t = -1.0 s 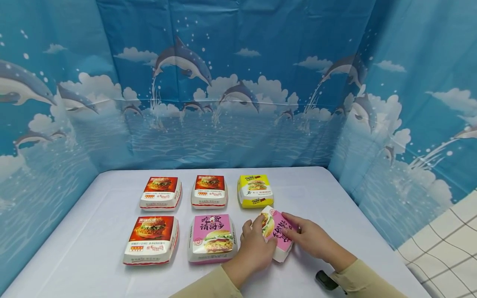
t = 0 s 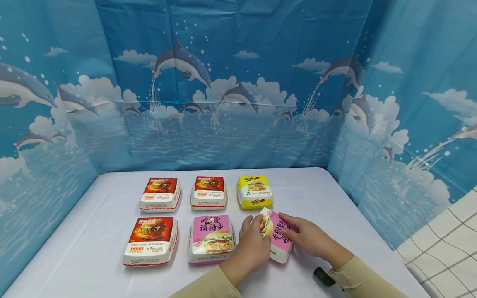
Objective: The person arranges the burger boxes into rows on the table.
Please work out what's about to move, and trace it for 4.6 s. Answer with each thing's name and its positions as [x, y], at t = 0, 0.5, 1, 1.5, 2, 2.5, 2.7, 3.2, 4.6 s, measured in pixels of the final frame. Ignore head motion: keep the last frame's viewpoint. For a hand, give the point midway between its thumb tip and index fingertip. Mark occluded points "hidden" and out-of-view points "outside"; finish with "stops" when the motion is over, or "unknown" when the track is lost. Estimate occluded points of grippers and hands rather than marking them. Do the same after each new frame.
right hand: [286, 223] [286, 226] [284, 228] [284, 229] [285, 233] [284, 233] [283, 232] [283, 232] [293, 229]

